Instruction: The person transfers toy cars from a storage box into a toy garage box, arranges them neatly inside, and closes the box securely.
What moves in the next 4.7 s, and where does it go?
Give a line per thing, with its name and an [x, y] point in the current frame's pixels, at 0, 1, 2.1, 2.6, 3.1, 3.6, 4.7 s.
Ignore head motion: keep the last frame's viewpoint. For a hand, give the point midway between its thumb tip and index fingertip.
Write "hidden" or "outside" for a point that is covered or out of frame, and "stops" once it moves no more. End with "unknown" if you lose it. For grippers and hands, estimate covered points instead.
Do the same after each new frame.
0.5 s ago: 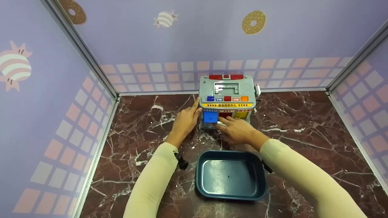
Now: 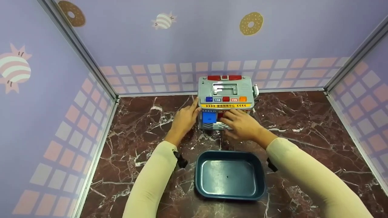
right hand: [219, 123] [207, 114] [207, 109] [208, 108] stops

